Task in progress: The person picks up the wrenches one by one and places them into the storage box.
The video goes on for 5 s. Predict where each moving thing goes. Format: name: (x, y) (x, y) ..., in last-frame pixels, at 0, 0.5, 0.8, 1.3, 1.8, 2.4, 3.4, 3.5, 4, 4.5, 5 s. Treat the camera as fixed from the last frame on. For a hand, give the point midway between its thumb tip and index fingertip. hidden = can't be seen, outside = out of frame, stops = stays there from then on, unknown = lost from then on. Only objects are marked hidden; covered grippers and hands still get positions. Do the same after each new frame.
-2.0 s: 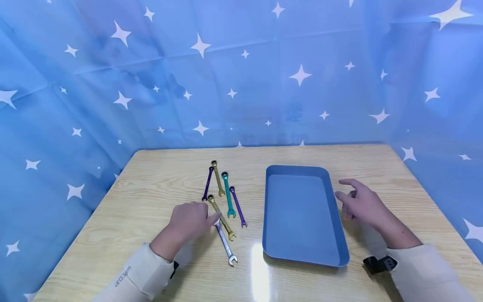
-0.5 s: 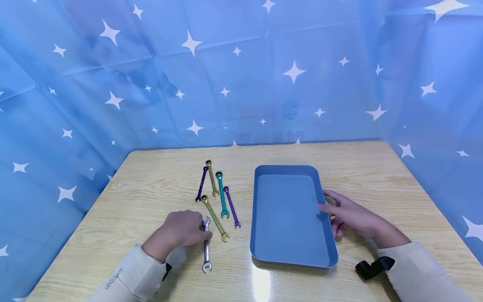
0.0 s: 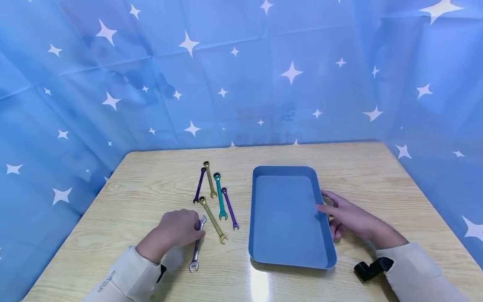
silver open-ended wrench: (198, 244) (192, 243) (192, 244) (191, 243) (190, 242) (190, 242) (194, 242) (194, 241) (203, 237) (217, 227) (230, 220)
left hand: (203, 235) (198, 235) (199, 235) (200, 237) (200, 237) (201, 236) (207, 234) (208, 233) (216, 228) (227, 218) (238, 211)

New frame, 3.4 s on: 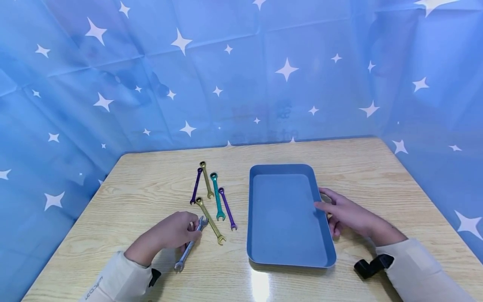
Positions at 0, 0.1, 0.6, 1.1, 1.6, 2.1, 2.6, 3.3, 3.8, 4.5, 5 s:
silver open-ended wrench: (191, 244) (192, 243) (201, 238) (214, 229) (228, 221) (241, 218) (251, 210) (257, 211) (257, 213) (259, 219) (256, 223)
left hand: (204, 236) (205, 234) (214, 229) (224, 219) (235, 211) (250, 207) (260, 200) (264, 203) (265, 207) (267, 214) (265, 217)

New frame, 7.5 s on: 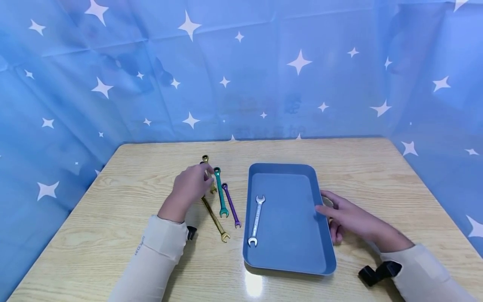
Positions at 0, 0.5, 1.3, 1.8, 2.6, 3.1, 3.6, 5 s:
left hand: (220, 177) (205, 174) (204, 183) (203, 185) (201, 184) (201, 185) (199, 184) (200, 180)

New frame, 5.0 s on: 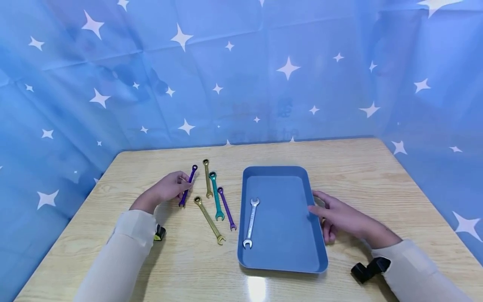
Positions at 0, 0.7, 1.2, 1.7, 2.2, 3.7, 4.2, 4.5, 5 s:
dark purple ratchet wrench: (189, 185) (207, 182) (232, 189) (248, 199) (255, 208) (255, 229) stops
left hand: (196, 184) (214, 181) (240, 188) (255, 196) (261, 205) (260, 227) stops

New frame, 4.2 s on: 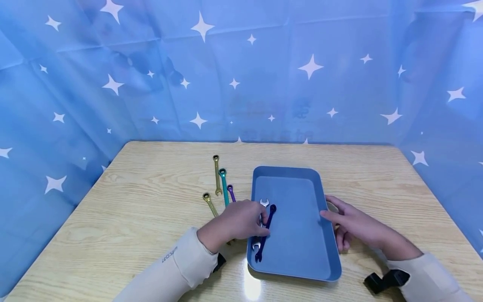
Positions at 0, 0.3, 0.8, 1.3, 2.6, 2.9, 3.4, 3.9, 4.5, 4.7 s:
left hand: (273, 231) (273, 231) (273, 231) (274, 213) (230, 181) (227, 182) (221, 184) (221, 187) (218, 190) (218, 190)

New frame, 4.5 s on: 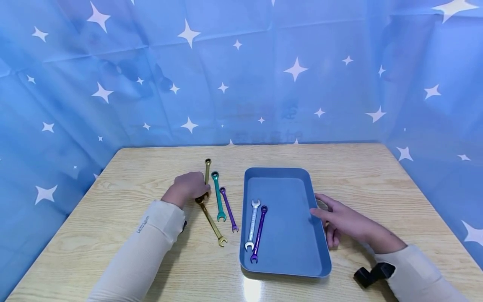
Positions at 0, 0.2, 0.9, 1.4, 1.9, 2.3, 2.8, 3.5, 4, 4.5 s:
gold ratchet wrench: (207, 179) (207, 179) (206, 178) (203, 178) (202, 178) (204, 177) (209, 176) (227, 176) (241, 185) (253, 196)
left hand: (210, 192) (210, 192) (210, 192) (208, 191) (205, 187) (207, 185) (213, 184) (228, 187) (242, 195) (253, 205)

